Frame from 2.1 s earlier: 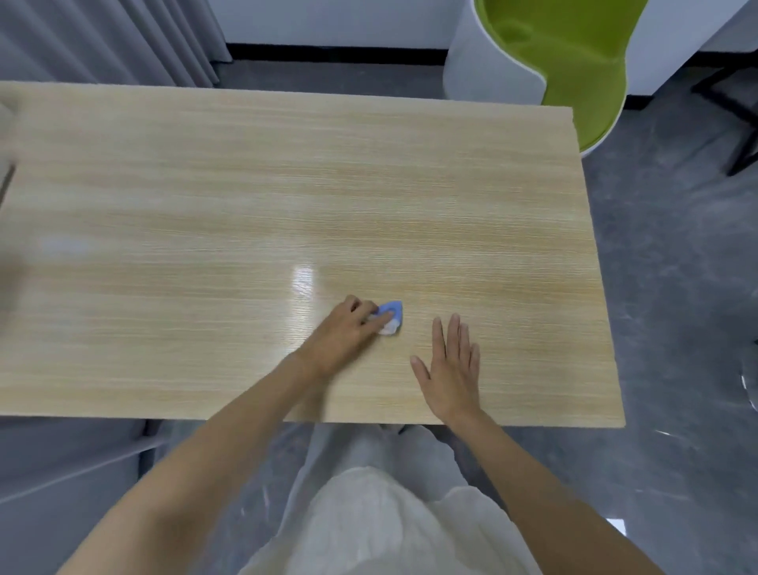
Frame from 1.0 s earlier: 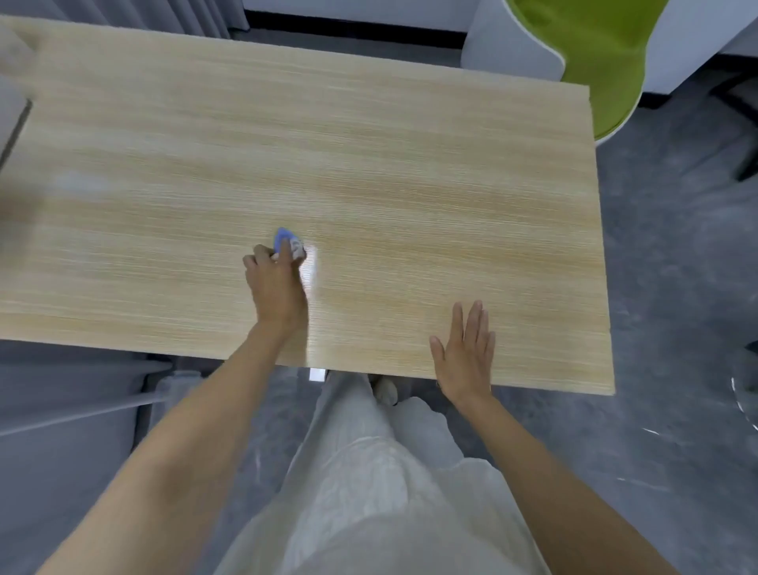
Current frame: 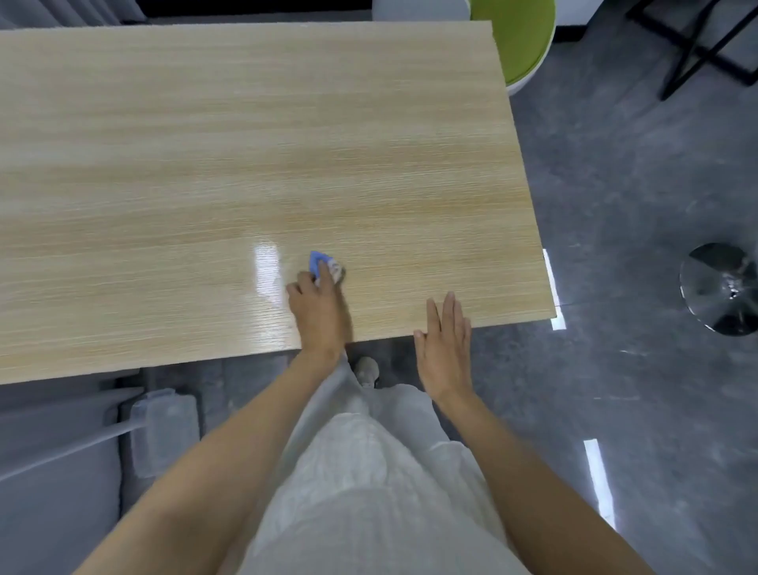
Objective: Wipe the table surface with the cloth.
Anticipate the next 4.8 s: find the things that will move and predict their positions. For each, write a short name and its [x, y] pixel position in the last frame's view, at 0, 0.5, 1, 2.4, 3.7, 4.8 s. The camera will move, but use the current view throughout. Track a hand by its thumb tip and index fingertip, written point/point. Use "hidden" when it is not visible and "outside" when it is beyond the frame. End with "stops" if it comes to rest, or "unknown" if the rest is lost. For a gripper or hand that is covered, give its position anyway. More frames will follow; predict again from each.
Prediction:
small blue and white cloth: [324, 267] [480, 261] [418, 307] [102, 320] [24, 294] [119, 247]
left hand: [333, 299]/[322, 266] [451, 281]/[470, 266] [389, 343]/[408, 308] [116, 355]/[104, 318] [39, 327]/[19, 290] [125, 280]/[121, 250]
right hand: [423, 328]/[436, 297] [489, 343]/[507, 316] [439, 363]/[462, 314] [267, 374]/[247, 314] [189, 344]/[193, 305] [231, 295]/[248, 264]

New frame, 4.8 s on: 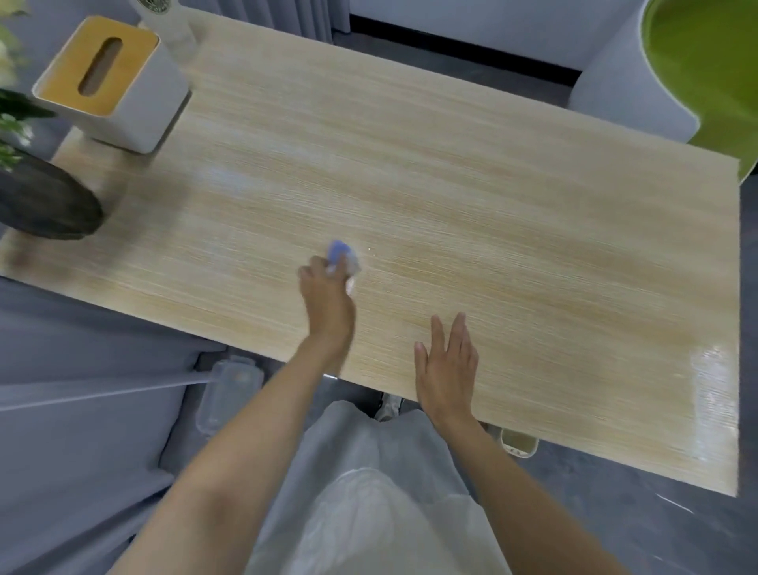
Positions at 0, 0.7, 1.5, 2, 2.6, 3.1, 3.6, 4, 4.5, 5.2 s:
small blue and white cloth: [342, 258] [349, 225] [430, 262] [421, 223] [441, 202] [457, 143] [454, 87] [459, 81] [451, 62] [385, 88]
left hand: [336, 288]/[343, 261] [336, 241]/[347, 218] [405, 267]/[430, 254] [395, 210]/[424, 210] [438, 202]/[446, 195] [443, 146]/[461, 136] [460, 90]/[448, 92] [453, 85]/[455, 78] [454, 61]/[448, 69] [364, 104]/[382, 85]
right hand: [424, 341]/[443, 315] [453, 283]/[460, 255] [455, 273]/[462, 250] [447, 254]/[464, 237] [460, 268]/[476, 254] [469, 241]/[489, 231] [473, 213]/[493, 205] [469, 203]/[496, 198] [442, 194]/[467, 188] [380, 185]/[404, 171]

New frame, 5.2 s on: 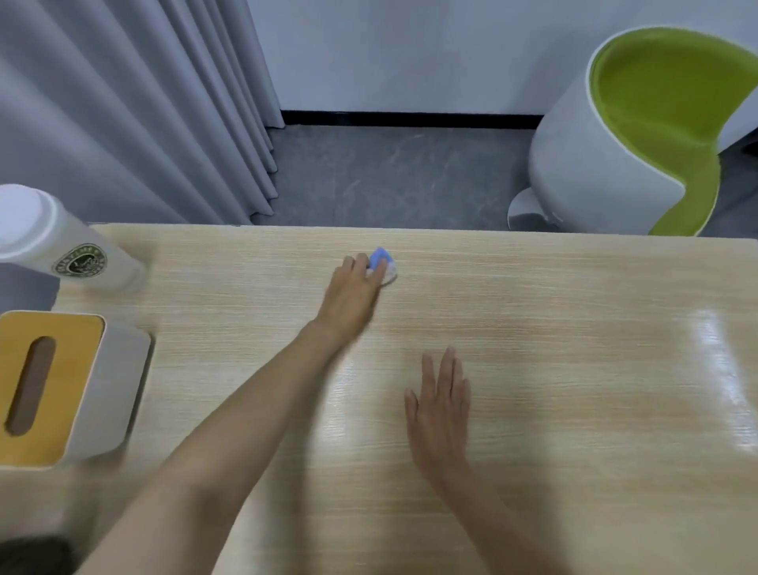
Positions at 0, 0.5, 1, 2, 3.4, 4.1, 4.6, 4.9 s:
small blue and white cloth: [381, 266] [341, 286] [301, 275] [327, 267] [252, 333] [407, 435] [392, 477] [258, 411]
left hand: [363, 289]/[377, 262] [313, 305]/[343, 281] [302, 290]/[296, 282] [323, 282]/[323, 269] [255, 366]/[255, 334] [378, 442]/[392, 417] [363, 499]/[390, 465] [254, 456]/[259, 414]
right hand: [413, 391]/[431, 359] [409, 387]/[426, 357] [407, 388]/[424, 355] [432, 419]/[453, 378] [418, 435]/[452, 390] [417, 435]/[450, 391] [424, 467]/[445, 414] [418, 512]/[433, 444]

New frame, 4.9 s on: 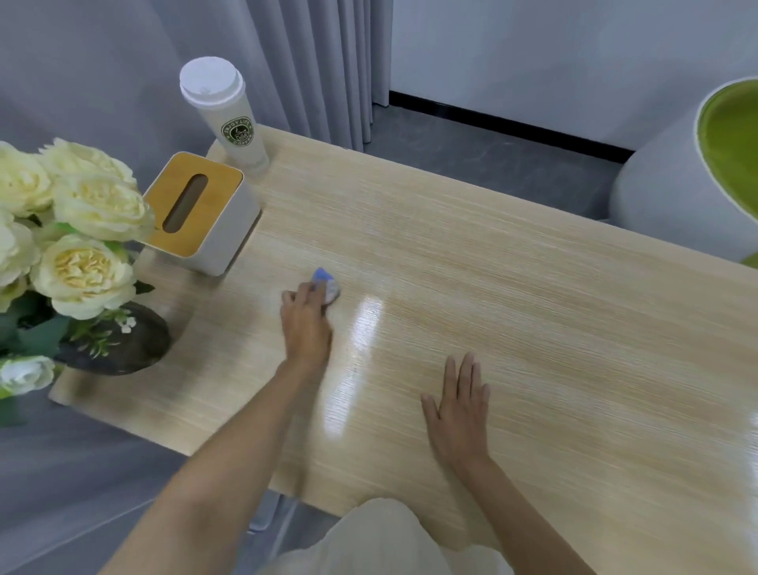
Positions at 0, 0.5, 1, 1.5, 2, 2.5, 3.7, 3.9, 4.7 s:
small blue and white cloth: [324, 286] [322, 323] [272, 356] [244, 407] [248, 447] [251, 435] [280, 293] [349, 324] [350, 253]
left hand: [312, 318]/[324, 289] [316, 361]/[326, 327] [264, 399]/[272, 362] [243, 457]/[244, 410] [240, 485]/[246, 447] [248, 468]/[247, 428] [268, 314]/[273, 292] [327, 353]/[344, 316] [335, 282]/[348, 249]
right hand: [430, 393]/[455, 357] [420, 396]/[448, 361] [397, 414]/[417, 376] [368, 437]/[382, 392] [341, 465]/[347, 411] [337, 452]/[344, 407] [375, 334]/[385, 302] [379, 331]/[386, 307] [399, 284]/[411, 260]

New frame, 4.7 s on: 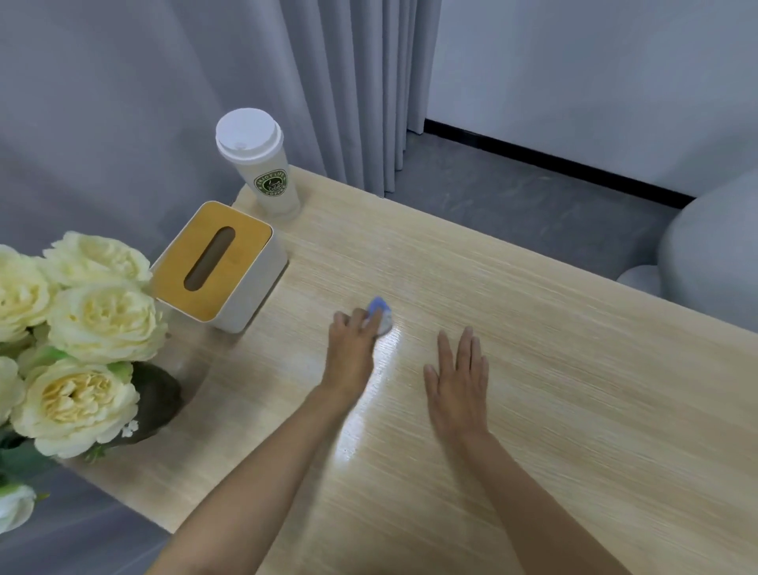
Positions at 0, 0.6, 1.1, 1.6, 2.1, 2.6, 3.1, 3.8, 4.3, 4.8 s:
small blue and white cloth: [379, 315] [399, 279] [406, 263] [358, 208] [355, 193] [411, 313] [367, 237] [298, 313] [415, 395] [323, 455]
left hand: [361, 346]/[377, 311] [380, 293]/[400, 276] [405, 273]/[412, 259] [363, 223]/[367, 220] [342, 210]/[348, 196] [383, 332]/[415, 312] [353, 255]/[363, 232] [285, 346]/[298, 311] [391, 436]/[418, 396] [305, 504]/[323, 465]
right hand: [433, 363]/[446, 331] [449, 321]/[464, 295] [445, 314]/[466, 290] [448, 312]/[467, 292] [449, 315]/[469, 288] [448, 340]/[464, 309] [451, 379]/[471, 351] [446, 384]/[464, 357] [483, 452]/[500, 419] outside/[560, 539]

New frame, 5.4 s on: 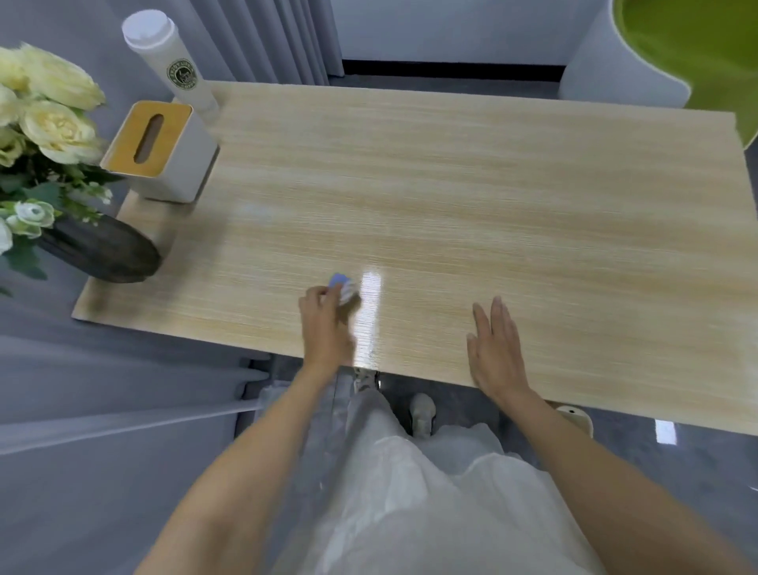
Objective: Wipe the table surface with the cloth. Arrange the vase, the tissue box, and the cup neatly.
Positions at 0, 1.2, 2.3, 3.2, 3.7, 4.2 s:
small blue and white cloth: [342, 288] [407, 320] outside [518, 338] [461, 327] [461, 327]
left hand: [328, 329]/[341, 290] [412, 359]/[405, 320] outside [492, 341]/[493, 331] [401, 301]/[380, 282] [228, 333]/[201, 320]
right hand: [476, 332]/[481, 302] [568, 391]/[588, 361] outside [549, 330]/[546, 313] [496, 302]/[511, 272] [279, 304]/[287, 250]

